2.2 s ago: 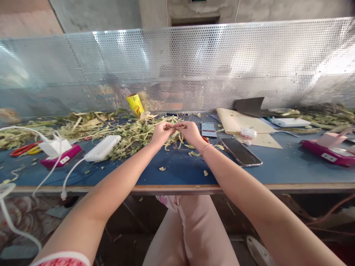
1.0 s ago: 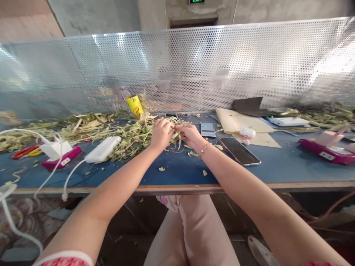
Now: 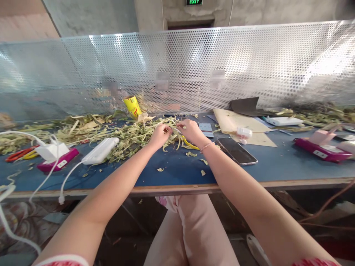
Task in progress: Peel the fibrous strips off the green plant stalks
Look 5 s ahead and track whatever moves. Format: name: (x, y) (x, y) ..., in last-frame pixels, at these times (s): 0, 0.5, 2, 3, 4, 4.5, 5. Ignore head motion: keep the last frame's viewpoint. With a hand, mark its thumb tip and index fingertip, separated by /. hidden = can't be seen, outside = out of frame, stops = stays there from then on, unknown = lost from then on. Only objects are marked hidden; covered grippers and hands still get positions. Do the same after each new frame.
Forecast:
pale green fibrous plant stalk: (175, 132) (178, 133) (184, 140) (178, 137) (168, 128) (169, 132) (172, 127)
left hand: (172, 131)/(170, 133) (177, 134)/(174, 136) (176, 141)/(173, 143) (174, 136)/(175, 131) (171, 128)/(174, 123) (168, 121)/(171, 127) (168, 124)/(167, 122)
right hand: (179, 128)/(176, 128) (181, 124)/(179, 127) (178, 116)/(188, 125) (179, 113)/(188, 125) (180, 123)/(176, 122) (177, 127)/(177, 129) (179, 119)/(183, 124)

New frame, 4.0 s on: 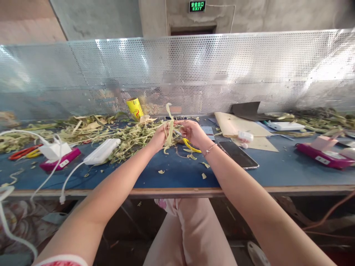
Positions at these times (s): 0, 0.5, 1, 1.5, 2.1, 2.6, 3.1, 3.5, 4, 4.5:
pale green fibrous plant stalk: (170, 130) (171, 134) (174, 129) (170, 125) (166, 127) (147, 122) (151, 121) (154, 122) stops
scissors with red and yellow handles: (187, 143) (187, 143) (187, 143) (187, 143) (186, 142) (179, 129) stops
left hand: (173, 130)/(176, 125) (170, 123)/(173, 129) (171, 126)/(169, 124) (167, 126)/(165, 124) (162, 125)/(160, 124) (147, 124)/(147, 125) (153, 126)/(153, 126) stops
right hand: (182, 125)/(178, 124) (180, 129)/(179, 132) (181, 121)/(185, 126) (186, 140)/(188, 136) (186, 138)/(186, 136) (179, 136)/(178, 126) (176, 138)/(176, 127) (177, 137)/(177, 128) (178, 136)/(177, 128) (178, 134)/(176, 129)

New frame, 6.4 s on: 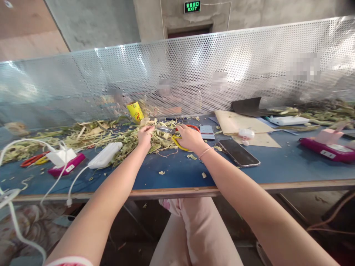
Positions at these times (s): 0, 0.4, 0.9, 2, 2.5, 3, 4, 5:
pale green fibrous plant stalk: (154, 124) (154, 124) (154, 125) (156, 126) (157, 128) (158, 131) (169, 128) (171, 128)
scissors with red and yellow handles: (175, 134) (175, 133) (175, 133) (177, 134) (176, 139) (176, 142) (181, 145) (181, 145)
left hand: (155, 127)/(154, 128) (156, 127)/(154, 127) (156, 127)/(154, 128) (157, 127)/(154, 128) (157, 127)/(154, 128) (159, 129)/(155, 131) (171, 133)/(168, 129) (172, 127)/(166, 122)
right hand: (177, 138)/(176, 128) (177, 137)/(176, 129) (178, 137)/(177, 130) (177, 137)/(178, 132) (175, 141)/(178, 138) (177, 143)/(178, 140) (171, 129)/(170, 127) (182, 128)/(178, 128)

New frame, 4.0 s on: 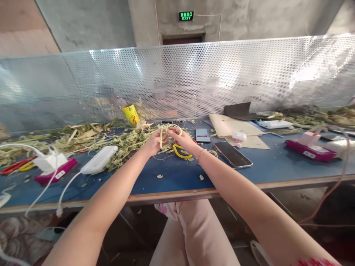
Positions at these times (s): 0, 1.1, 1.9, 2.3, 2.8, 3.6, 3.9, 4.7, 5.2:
pale green fibrous plant stalk: (167, 132) (168, 132) (166, 140) (174, 135) (167, 137) (175, 133) (175, 129) (176, 131) (172, 136)
left hand: (168, 137)/(166, 132) (169, 131)/(163, 125) unknown
right hand: (169, 132)/(167, 130) (179, 131)/(175, 131) (167, 139)/(163, 140) (176, 126)/(176, 123) (172, 140)/(169, 135) (174, 129)/(175, 135) (174, 130)/(177, 134) (172, 129)/(176, 135) (172, 133)/(172, 136)

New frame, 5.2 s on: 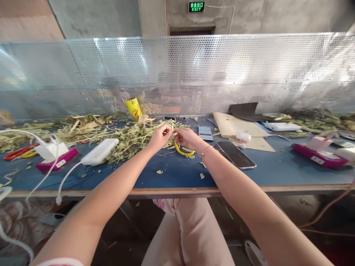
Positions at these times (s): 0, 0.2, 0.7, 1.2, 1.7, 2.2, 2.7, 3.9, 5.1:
pale green fibrous plant stalk: (174, 132) (175, 130) (180, 126) (179, 123) (167, 125) (167, 129) (170, 131) (169, 126) (171, 126)
right hand: (175, 129)/(174, 132) (175, 127)/(177, 131) (178, 123)/(181, 127) (176, 123)/(178, 126) (173, 131)/(172, 132) (177, 125)/(175, 129) (177, 123)/(179, 128) (179, 123)/(184, 125) (177, 128)/(181, 126)

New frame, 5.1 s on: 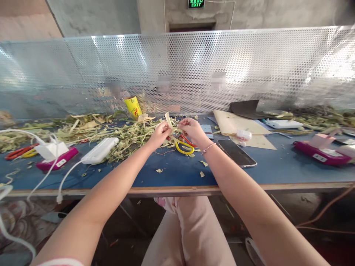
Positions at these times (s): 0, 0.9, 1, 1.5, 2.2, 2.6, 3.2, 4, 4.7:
pale green fibrous plant stalk: (170, 125) (174, 129) (174, 129) (173, 128) (174, 131) (174, 131) (174, 133) (173, 130) (174, 124)
left hand: (174, 129)/(170, 130) (174, 134)/(172, 130) (172, 134)/(171, 128) (170, 130)/(168, 128) (172, 129)/(170, 128) (172, 128)/(169, 129) (175, 129)/(171, 130) (170, 123)/(166, 127) (167, 121)/(164, 125)
right hand: (177, 126)/(180, 124) (175, 127)/(174, 128) (175, 126)/(175, 129) (176, 123)/(178, 127) (176, 128)/(176, 128) (175, 129)/(175, 130) (175, 130)/(176, 132) (181, 124)/(178, 121) (175, 122)/(176, 126)

